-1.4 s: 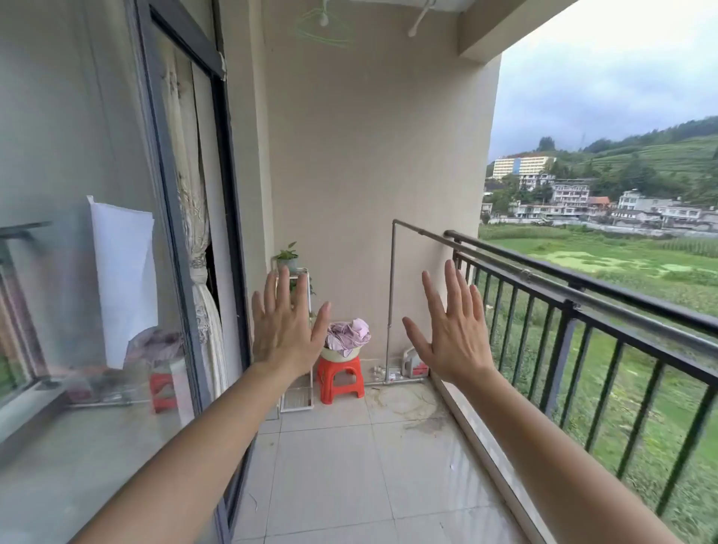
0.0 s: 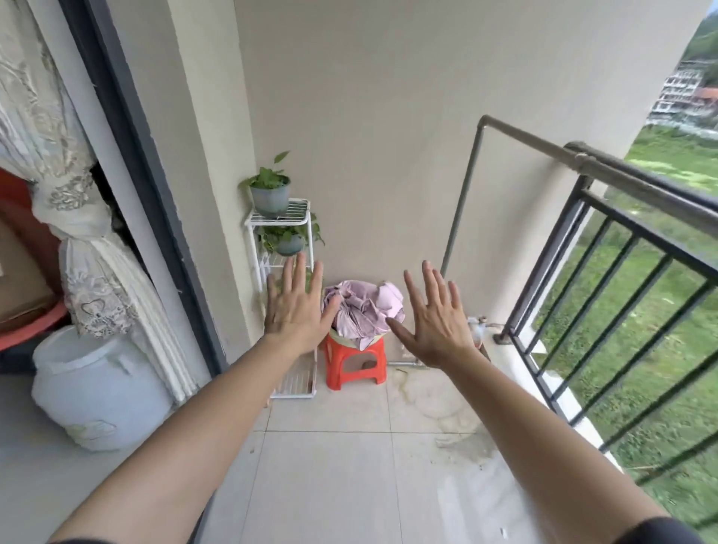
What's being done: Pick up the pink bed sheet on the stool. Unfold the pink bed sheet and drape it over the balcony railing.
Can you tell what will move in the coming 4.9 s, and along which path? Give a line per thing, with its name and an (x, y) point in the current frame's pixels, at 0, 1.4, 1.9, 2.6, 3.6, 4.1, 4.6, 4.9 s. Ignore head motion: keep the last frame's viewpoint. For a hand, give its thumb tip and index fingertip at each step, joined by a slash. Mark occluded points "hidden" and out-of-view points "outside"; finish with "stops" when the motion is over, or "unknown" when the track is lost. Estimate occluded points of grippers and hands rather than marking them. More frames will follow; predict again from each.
pink patterned bed sheet: (363, 310) (367, 292) (368, 301) (364, 291) (403, 171) (389, 163) (394, 152) (407, 151)
left hand: (335, 291)/(315, 259) (350, 298)/(341, 304) (345, 311)/(340, 310) (346, 298)/(341, 298) (386, 161)/(378, 163) (395, 107)/(391, 112) (382, 114)/(374, 122) (397, 158)/(391, 149)
right hand: (389, 315)/(410, 272) (366, 293)/(373, 287) (371, 308)/(366, 301) (371, 283)/(370, 284) (418, 122)/(416, 112) (386, 167)/(412, 144) (421, 110)/(421, 116) (423, 103)/(423, 102)

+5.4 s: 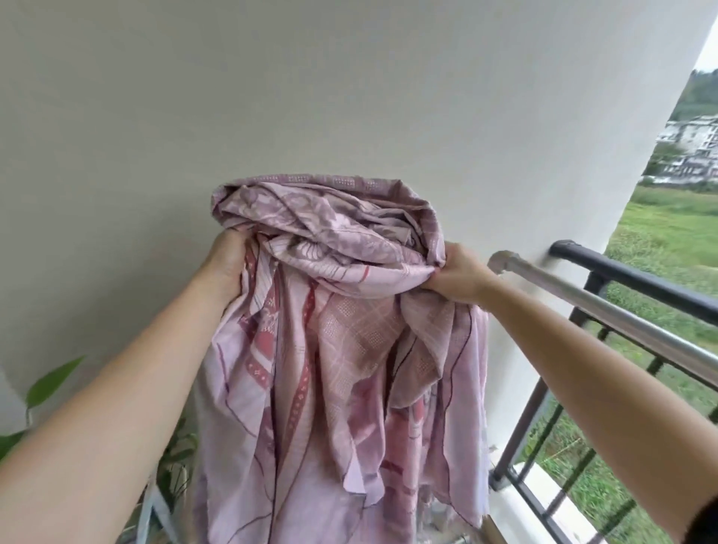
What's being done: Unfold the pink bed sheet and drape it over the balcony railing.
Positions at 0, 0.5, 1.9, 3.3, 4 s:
pink patterned bed sheet: (342, 348) (369, 368) (424, 223) hidden hidden
left hand: (269, 216)/(284, 221) (384, 398)/(379, 382) (434, 132)/(396, 123) unknown
right hand: (415, 277)/(415, 268) (387, 256)/(378, 262) (531, 153)/(551, 140) unknown

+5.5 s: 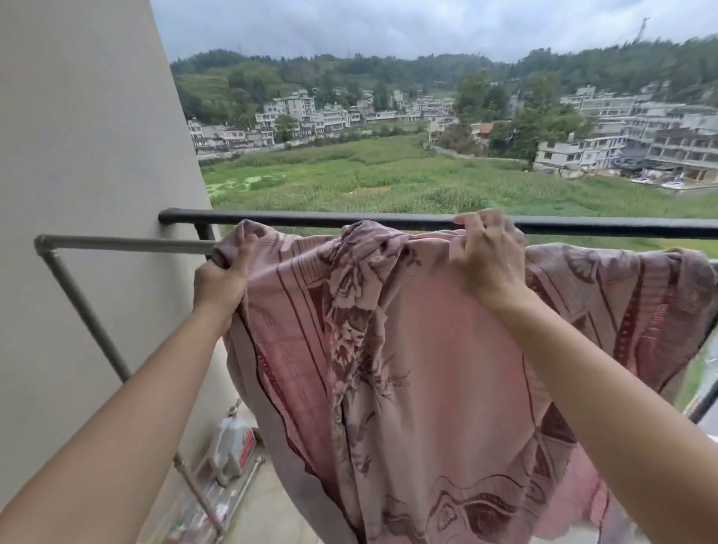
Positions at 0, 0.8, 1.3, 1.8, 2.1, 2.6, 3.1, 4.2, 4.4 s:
pink patterned bed sheet: (438, 370) (323, 350) (241, 331) (208, 293) (187, 296) (185, 304) (209, 331) (224, 351) (233, 353)
left hand: (255, 233)/(256, 259) (155, 219)/(120, 220) (108, 233)/(117, 245) (72, 205)/(76, 221) (32, 216)/(39, 236) (11, 220)/outside (38, 235)/(48, 254) (35, 238)/(24, 235) (43, 253)/(63, 226)
right hand: (460, 234)/(462, 222) (308, 210)/(318, 224) (154, 233)/(150, 240) (90, 195)/(113, 206) (75, 205)/(81, 209) (91, 221)/(87, 228) (93, 251)/(114, 246) (111, 244)/(152, 241) (120, 249)/(153, 242)

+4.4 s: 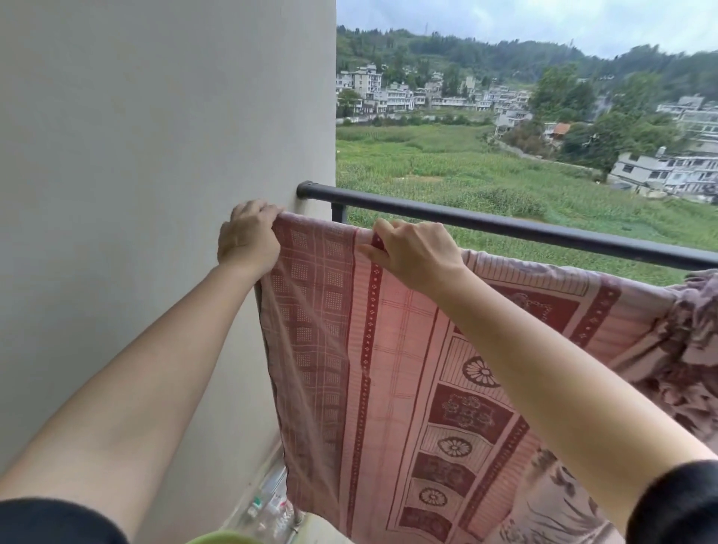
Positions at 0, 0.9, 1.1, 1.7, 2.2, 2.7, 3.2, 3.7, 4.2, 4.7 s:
pink patterned bed sheet: (488, 404) (660, 472) (679, 492) (691, 486) outside outside outside outside outside outside
left hand: (256, 229)/(275, 198) (650, 291)/(609, 279) (648, 291)/(604, 280) (634, 282)/(601, 278) outside outside outside outside outside outside
right hand: (361, 243)/(388, 237) outside outside outside outside outside outside outside outside unknown

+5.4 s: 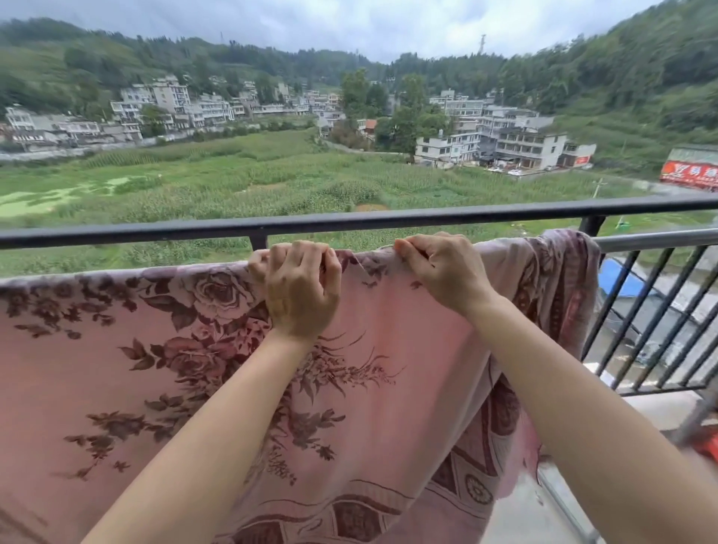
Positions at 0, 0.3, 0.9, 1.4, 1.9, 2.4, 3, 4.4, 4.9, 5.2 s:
pink patterned bed sheet: (292, 398) (329, 406) (381, 409) (467, 354) (602, 341) outside outside outside outside outside
left hand: (324, 249)/(324, 258) (357, 246)/(353, 259) (561, 257)/(534, 242) (620, 237)/(609, 240) (717, 212)/(693, 231) outside outside outside outside outside
right hand: (398, 241)/(403, 255) (511, 222)/(510, 237) (671, 229)/(638, 238) (713, 214)/(712, 235) outside outside outside outside outside outside

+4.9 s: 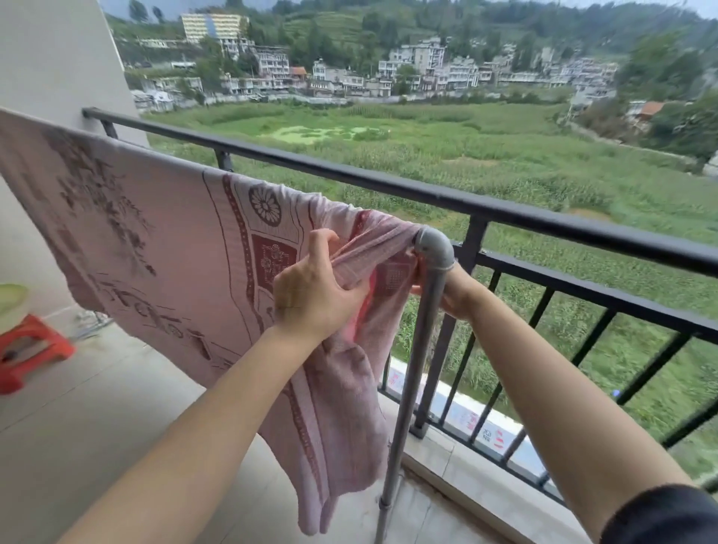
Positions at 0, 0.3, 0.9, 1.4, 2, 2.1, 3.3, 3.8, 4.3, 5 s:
pink patterned bed sheet: (208, 280) (226, 288) (306, 253) (273, 231) (291, 253) (297, 252) (345, 310) (278, 306) (219, 312) (161, 241)
left hand: (377, 273)/(334, 243) (305, 261)/(317, 235) (359, 309)/(354, 275) (293, 233)/(290, 207) (384, 276)/(381, 257) (399, 253)/(386, 237) (349, 206)/(328, 199) (306, 194)/(289, 181) (265, 197)/(264, 178) (153, 154)/(164, 157)
right hand: (403, 254)/(387, 262) (401, 262)/(386, 254) (440, 249)/(438, 262) (435, 187)/(423, 166) (435, 245)/(424, 248) (439, 226)/(432, 234) (455, 241)/(427, 219) (404, 230)/(401, 221) (325, 229)/(347, 218) (172, 163)/(207, 171)

